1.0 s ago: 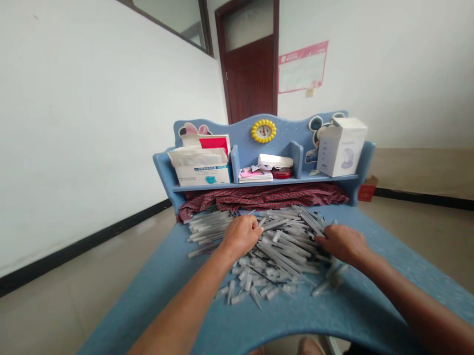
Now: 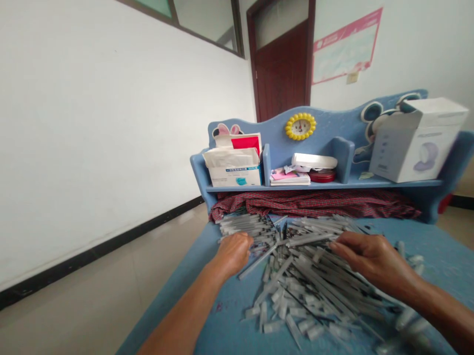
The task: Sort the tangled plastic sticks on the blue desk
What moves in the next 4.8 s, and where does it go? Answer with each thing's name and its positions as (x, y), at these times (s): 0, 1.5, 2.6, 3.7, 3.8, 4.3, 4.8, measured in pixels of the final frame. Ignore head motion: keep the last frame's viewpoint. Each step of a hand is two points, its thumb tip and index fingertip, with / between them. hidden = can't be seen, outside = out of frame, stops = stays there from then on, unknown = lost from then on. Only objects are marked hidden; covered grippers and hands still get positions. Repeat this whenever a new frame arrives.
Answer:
translucent gray plastic stick: hidden (308, 271) (310, 267) (275, 246) (275, 245) (273, 249) (276, 241)
left hand: (247, 252)/(250, 255) (302, 286)/(304, 282) (301, 280)/(303, 283) (275, 252)/(274, 260) (274, 251)/(272, 260) (278, 240)/(278, 241) (281, 234)/(280, 230)
right hand: (332, 248)/(344, 263) (323, 265)/(336, 283) (327, 268)/(328, 267) (349, 226)/(353, 233) (347, 227)/(352, 236) (340, 238)/(347, 244) (357, 250)/(368, 257)

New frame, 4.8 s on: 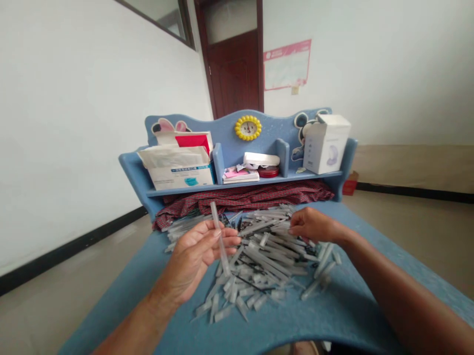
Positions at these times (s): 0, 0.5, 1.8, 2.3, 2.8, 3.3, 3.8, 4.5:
translucent gray plastic stick: (220, 239) (238, 236) (235, 234) hidden hidden hidden hidden hidden
left hand: (224, 231)/(225, 228) (242, 227)/(241, 222) (235, 241)/(231, 248) (208, 243)/(207, 248) (199, 251)/(204, 253) (247, 246)/(253, 250) (248, 253)/(252, 254) (250, 253)/(254, 254)
right hand: (290, 233)/(297, 237) (299, 233)/(307, 237) (304, 228)/(312, 235) (302, 233)/(311, 241) (300, 227)/(308, 238) (273, 221)/(282, 239) (273, 239)/(276, 234) (271, 231)/(279, 242)

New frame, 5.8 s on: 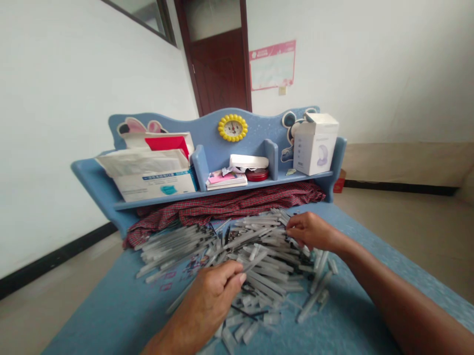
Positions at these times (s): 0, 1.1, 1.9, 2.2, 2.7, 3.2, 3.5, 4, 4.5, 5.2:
translucent gray plastic stick: (250, 264) (212, 245) (253, 217) (159, 191) hidden hidden hidden hidden hidden hidden
left hand: (245, 275)/(246, 288) (218, 249)/(220, 245) (260, 196)/(262, 197) (172, 166)/(182, 176) (224, 262)/(225, 267) (209, 268)/(206, 274) (176, 269)/(180, 272) (186, 267)/(186, 270) (248, 268)/(252, 267) (245, 268)/(251, 265)
right hand: (289, 233)/(289, 239) (277, 225)/(279, 234) (260, 244)/(270, 268) (245, 351)/outside (289, 236)/(298, 242) (284, 227)/(292, 236) (284, 228)/(289, 238) (281, 235)/(287, 245) (273, 241)/(288, 263) (273, 248)/(279, 257)

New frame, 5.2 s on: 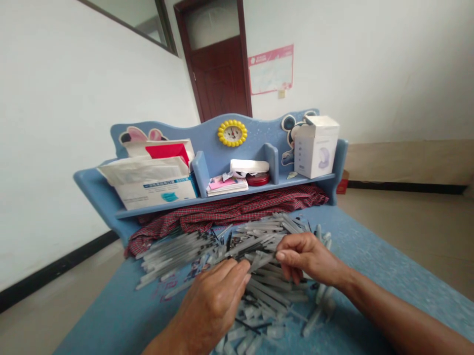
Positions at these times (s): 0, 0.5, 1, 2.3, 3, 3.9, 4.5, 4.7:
translucent gray plastic stick: (258, 263) (258, 264) (259, 261) (255, 267) (261, 271) (221, 251) (256, 224) (179, 190)
left hand: (246, 279)/(253, 274) (248, 279)/(253, 278) (249, 277)/(257, 270) (250, 277)/(250, 296) (252, 281)/(253, 301) (226, 248)/(227, 243) (256, 201)/(264, 207) (182, 166)/(189, 176)
right hand: (275, 257)/(282, 266) (273, 259)/(274, 258) (274, 247)/(283, 263) (297, 240)/(298, 243) (279, 248)/(288, 257) (274, 246)/(275, 255) (266, 252)/(275, 276) outside

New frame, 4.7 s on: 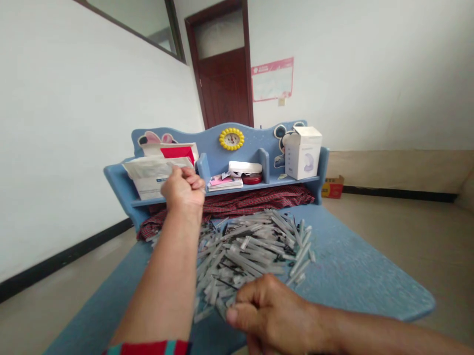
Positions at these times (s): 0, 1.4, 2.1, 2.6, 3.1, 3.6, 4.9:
translucent gray plastic stick: hidden hidden (231, 234) (251, 239) (249, 241) (249, 240) (240, 238)
left hand: (191, 165)/(196, 171) (182, 249)/(185, 248) (222, 241)/(227, 243) (243, 246)/(246, 246) (240, 249)/(243, 250) (240, 249)/(243, 249) (233, 242)/(236, 249)
right hand: (229, 294)/(254, 314) (271, 222)/(280, 233) (261, 232)/(269, 246) (259, 235)/(266, 242) (257, 238)/(260, 238) (257, 233)/(259, 238) (271, 220)/(276, 217)

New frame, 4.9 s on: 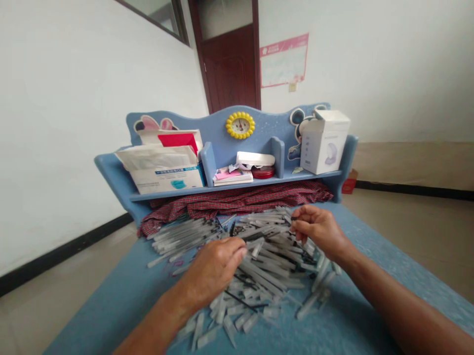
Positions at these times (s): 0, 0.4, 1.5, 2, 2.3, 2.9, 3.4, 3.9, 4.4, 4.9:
translucent gray plastic stick: (252, 245) (221, 225) (224, 235) (248, 235) (226, 244) (233, 247) (207, 240) hidden hidden hidden
translucent gray plastic stick: hidden hidden hidden hidden hidden hidden hidden hidden (222, 244) (247, 250)
left hand: (245, 250)/(248, 257) (218, 230)/(217, 236) (228, 227)/(227, 223) (250, 231)/(250, 227) (205, 204)/(209, 214) (230, 254)/(230, 257) (209, 243)/(207, 248) (189, 261)/(189, 263) (211, 255)/(213, 259) (235, 266)/(240, 255)
right hand: (291, 224)/(295, 219) (285, 223)/(288, 219) (289, 224)/(298, 237) (248, 278)/(260, 304) (225, 340)/outside (304, 250)/(314, 256) (295, 244)/(305, 250) (276, 236)/(284, 246) (272, 233)/(281, 246) (267, 236)/(282, 253)

